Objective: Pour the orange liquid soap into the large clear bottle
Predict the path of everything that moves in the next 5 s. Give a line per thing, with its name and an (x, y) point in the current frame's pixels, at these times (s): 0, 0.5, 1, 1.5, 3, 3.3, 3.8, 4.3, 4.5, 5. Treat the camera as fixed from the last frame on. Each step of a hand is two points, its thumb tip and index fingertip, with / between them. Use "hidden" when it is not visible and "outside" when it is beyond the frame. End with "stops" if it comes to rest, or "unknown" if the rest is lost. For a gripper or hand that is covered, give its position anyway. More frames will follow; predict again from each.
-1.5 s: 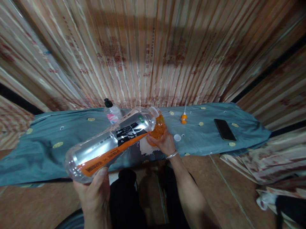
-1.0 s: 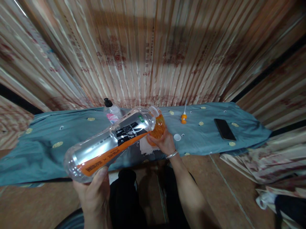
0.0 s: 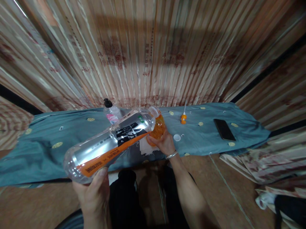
left hand: (109, 162)/(88, 148) (109, 162)/(89, 148) (110, 162)/(88, 149) (109, 165)/(88, 148) (107, 164)/(87, 149) (105, 164)/(89, 152) (106, 164)/(90, 153) stops

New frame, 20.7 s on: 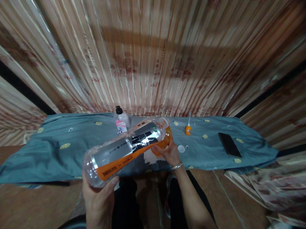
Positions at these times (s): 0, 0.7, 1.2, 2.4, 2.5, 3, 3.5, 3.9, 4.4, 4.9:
left hand: (119, 171)/(99, 160) (120, 171)/(98, 155) stops

